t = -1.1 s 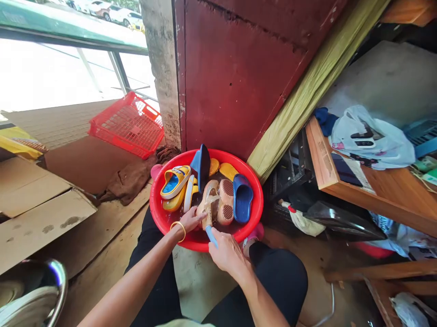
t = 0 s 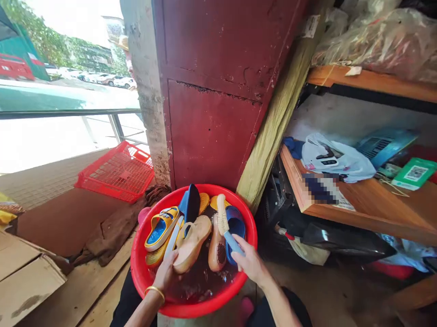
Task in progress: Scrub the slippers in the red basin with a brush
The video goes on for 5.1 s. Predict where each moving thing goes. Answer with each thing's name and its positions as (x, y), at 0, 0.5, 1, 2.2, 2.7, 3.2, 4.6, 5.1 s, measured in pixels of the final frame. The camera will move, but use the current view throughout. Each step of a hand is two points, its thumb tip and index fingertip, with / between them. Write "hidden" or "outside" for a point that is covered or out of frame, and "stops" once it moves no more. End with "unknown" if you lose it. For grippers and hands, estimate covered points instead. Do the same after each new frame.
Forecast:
scrub brush with blue handle: (225, 225) (193, 235) (195, 234) (236, 210) (239, 208) (226, 226) (198, 245) (185, 235)
beige slipper: (193, 243) (199, 238) (205, 232) (206, 212) (210, 209) stops
beige slipper: (216, 245) (216, 245) (216, 245) (216, 245) (219, 245) (214, 247) (201, 230) (194, 238)
right hand: (236, 258)/(230, 242) (218, 261)/(211, 249) (214, 261)/(210, 246) (240, 232)/(239, 223) (244, 231)/(242, 224) (234, 243)/(231, 237) (215, 266)/(212, 252) (209, 254)/(207, 239)

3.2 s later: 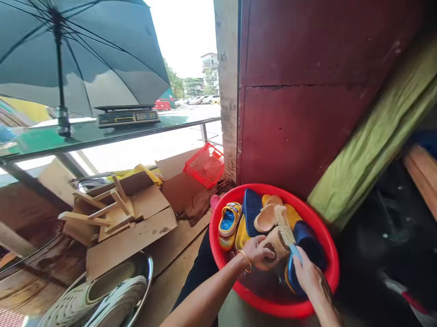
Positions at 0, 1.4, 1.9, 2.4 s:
scrub brush with blue handle: (287, 233) (255, 239) (245, 225) (251, 230)
beige slipper: (272, 248) (259, 226) (253, 230) hidden
left hand: (274, 259)/(271, 245) (254, 242)/(250, 230) (244, 233)/(249, 239) unknown
right hand: (296, 255)/(292, 247) (271, 268)/(269, 252) (266, 253)/(265, 238) (272, 261)/(271, 244)

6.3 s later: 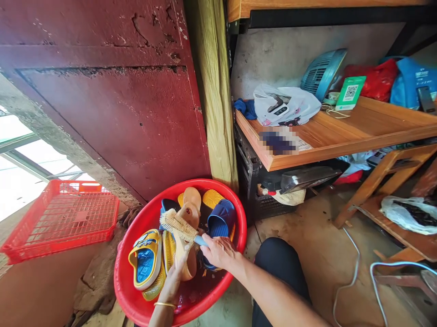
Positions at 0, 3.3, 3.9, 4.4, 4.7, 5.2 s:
scrub brush with blue handle: (183, 229) (223, 201) (220, 201) (214, 219) (214, 222) (214, 226)
beige slipper: (186, 239) hidden (171, 219) stops
dark blue slipper: (220, 226) (220, 226) (206, 234) (182, 235) (190, 233) (189, 237)
right hand: (203, 248)/(202, 240) (234, 220)/(230, 215) (229, 224)/(227, 212) (224, 239)/(219, 233) unknown

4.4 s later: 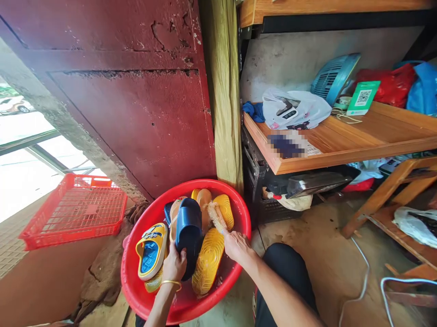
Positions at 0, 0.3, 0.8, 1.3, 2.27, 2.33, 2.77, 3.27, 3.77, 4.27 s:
scrub brush with blue handle: (218, 221) (219, 223) (219, 228) (200, 249) (200, 250) (203, 249) (193, 228) (199, 253) (200, 245) (222, 239)
dark blue slipper: (188, 234) (196, 233) (196, 235) (170, 230) (187, 234) (189, 234) (190, 239) (186, 231) (188, 231) (196, 231)
left hand: (183, 250)/(180, 243) (190, 247)/(189, 243) (194, 248)/(194, 239) (177, 242)/(178, 239) (196, 253)/(195, 248) (196, 253)/(195, 248) (197, 249)/(196, 248) (197, 254)/(195, 248) (190, 247)/(195, 245) (192, 255)/(193, 245)

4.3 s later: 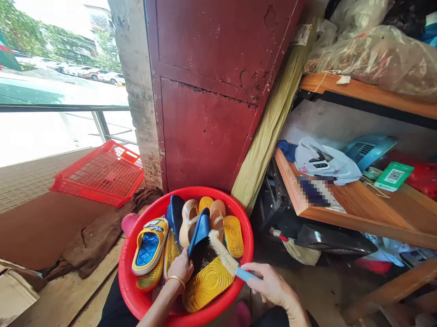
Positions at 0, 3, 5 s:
scrub brush with blue handle: (225, 256) (197, 231) (217, 260)
dark blue slipper: (199, 238) (187, 253) (202, 248)
left hand: (187, 261)/(188, 251) (180, 246)/(184, 247) (186, 258)/(188, 255)
right hand: (248, 282)/(237, 271) (209, 263)/(207, 244) (235, 289)/(227, 285)

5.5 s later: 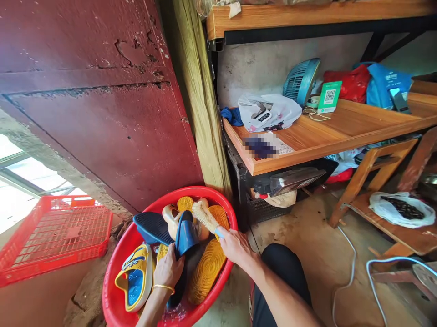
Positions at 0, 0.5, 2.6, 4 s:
scrub brush with blue handle: (207, 219) (211, 209) (167, 239) (174, 241)
dark blue slipper: (182, 250) (184, 218) (165, 222) (165, 222)
yellow slipper with green insole: (207, 270) (207, 270) hidden (168, 274)
left hand: (179, 257)/(176, 247) (180, 214)/(172, 208) unknown
right hand: (222, 240)/(217, 231) (222, 229)/(218, 220) (192, 260)/(185, 247) (196, 262)/(187, 252)

